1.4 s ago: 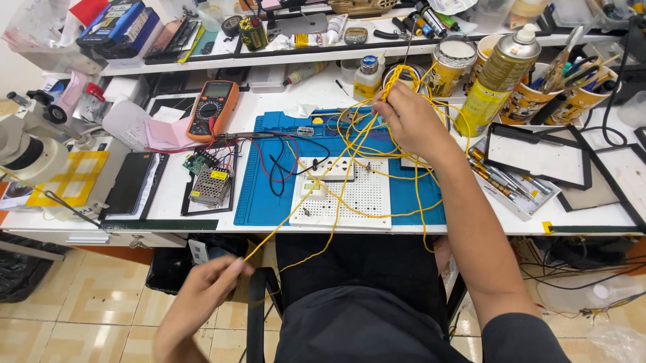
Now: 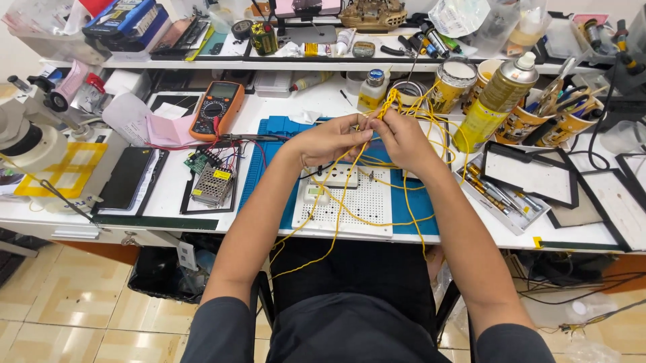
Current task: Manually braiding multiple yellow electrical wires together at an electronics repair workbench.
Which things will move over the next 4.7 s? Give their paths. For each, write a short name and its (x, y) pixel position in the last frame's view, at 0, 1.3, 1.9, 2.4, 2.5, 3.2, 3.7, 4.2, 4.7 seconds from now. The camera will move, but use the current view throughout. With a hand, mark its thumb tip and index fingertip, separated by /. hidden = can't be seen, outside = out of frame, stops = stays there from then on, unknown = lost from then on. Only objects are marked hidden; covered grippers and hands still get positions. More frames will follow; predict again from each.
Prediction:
left hand: (374, 132)/(367, 131) (368, 127)/(345, 130) (368, 125)/(372, 112) (366, 129)/(368, 122) (368, 132)/(369, 126) (374, 133)/(376, 118) (368, 132)/(369, 123) (374, 131)/(370, 126) (375, 138)/(375, 128)
right hand: (374, 119)/(377, 130) (377, 115)/(368, 110) (378, 125)/(373, 106) (368, 136)/(370, 118) (369, 135)/(371, 117) (379, 121)/(377, 117) (373, 127)/(371, 123) (372, 128)/(371, 125) (376, 120)/(376, 121)

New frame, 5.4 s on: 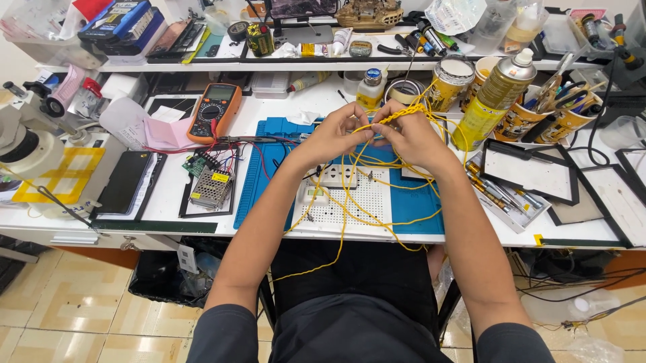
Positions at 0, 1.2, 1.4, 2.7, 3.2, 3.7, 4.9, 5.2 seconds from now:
left hand: (368, 134)/(369, 126) (136, 309)/(138, 311) (171, 264)/(175, 253) (369, 148)/(363, 142) (369, 142)/(366, 137) (367, 137)/(365, 135) (362, 131)/(360, 126) (360, 129)/(359, 124)
right hand: (377, 128)/(373, 125) (388, 122)/(388, 121) (376, 131)/(375, 132) (368, 133)/(366, 129) (367, 127)/(370, 124) (368, 130)/(370, 125) (364, 131)/(368, 115) (362, 128)/(367, 113)

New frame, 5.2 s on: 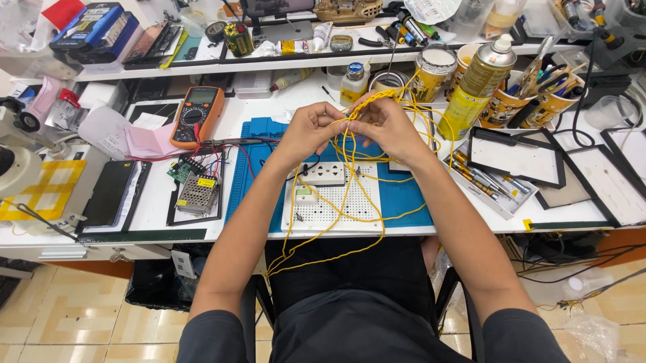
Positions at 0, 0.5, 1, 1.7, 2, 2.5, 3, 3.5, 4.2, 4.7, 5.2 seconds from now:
bundle of yellow electrical wires: (349, 121) (353, 117) (356, 121) (352, 115) (356, 114) (393, 99) (366, 116) (366, 114) (363, 120) (355, 120) (358, 116)
left hand: (345, 125)/(344, 120) (348, 121)/(347, 117) (356, 130)/(355, 123) (349, 121)/(354, 113) (344, 122)/(356, 119) (280, 249)/(285, 241) (159, 284)/(171, 283) (143, 322)/(114, 328) (360, 111)/(371, 121) (352, 126)/(353, 135) (358, 127)/(357, 107)
right hand: (347, 124)/(351, 109) (352, 121)/(353, 105) (355, 127)/(353, 114) (352, 116)/(349, 108) (356, 115)/(350, 112) (405, 83)/(392, 96) (372, 104)/(366, 115) (370, 105)/(366, 119) (375, 112)/(367, 118) (365, 111)/(350, 109) (362, 108)/(351, 95)

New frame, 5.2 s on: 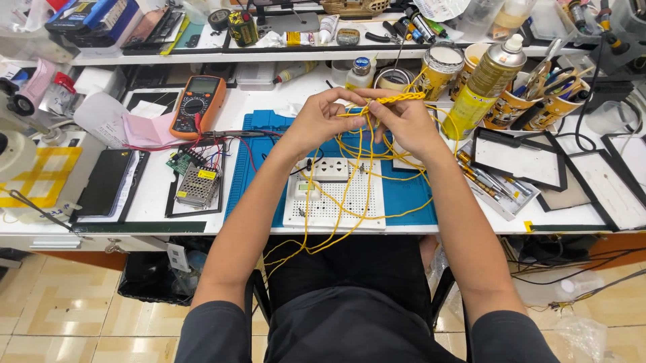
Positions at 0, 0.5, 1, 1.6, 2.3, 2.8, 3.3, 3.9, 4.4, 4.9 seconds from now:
left hand: (364, 121)/(364, 102) (368, 124)/(369, 103) (366, 108)/(368, 103) (365, 121)/(364, 105) (363, 116)/(363, 95) (365, 121)/(364, 106) (366, 118)/(360, 118) (367, 132)/(357, 112) (365, 122)/(363, 109) (359, 112)/(360, 103)
right hand: (370, 103)/(359, 89) (370, 106)/(365, 95) (370, 104)/(367, 99) (371, 109)/(369, 102) (369, 117)/(365, 98) (367, 116)/(367, 102) (366, 112)/(368, 103) (368, 109)/(372, 102) (373, 100)/(370, 99) (367, 113)/(363, 96)

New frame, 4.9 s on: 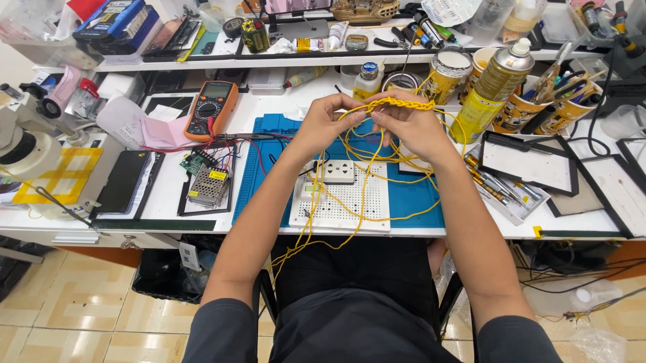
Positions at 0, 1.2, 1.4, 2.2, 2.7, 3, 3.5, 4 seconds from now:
bundle of yellow electrical wires: (368, 108) (369, 110) (370, 111) (370, 109) (368, 114) (364, 121) (368, 126) (374, 126)
left hand: (365, 114)/(366, 106) (365, 117)/(364, 112) (367, 118)/(365, 113) (358, 112)/(366, 123) (363, 123)/(360, 123) (364, 129)/(357, 126) (365, 136)/(344, 141) (318, 221)/(310, 230)
right hand: (373, 116)/(369, 99) (371, 110)/(369, 103) (372, 112)/(369, 107) (376, 108)/(374, 105) (370, 114)/(367, 105) (364, 122)/(363, 114) (365, 125)/(364, 123) (370, 125)/(370, 128)

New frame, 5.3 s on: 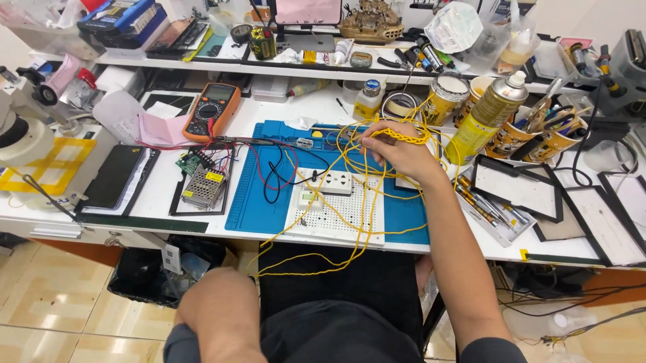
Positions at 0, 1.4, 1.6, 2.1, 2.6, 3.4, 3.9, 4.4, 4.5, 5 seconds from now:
left hand: (156, 309)/(154, 294) (370, 148)/(370, 128) (368, 148)/(369, 130) (366, 150)/(367, 137) (366, 147)/(366, 138) (373, 137)/(373, 128) (369, 147)/(369, 139) stops
right hand: (364, 140)/(360, 138) (369, 142)/(369, 125) (368, 143)/(370, 131) (370, 144)/(368, 135) (375, 147)/(373, 132) (372, 143)/(374, 126) (366, 146)/(367, 130) stops

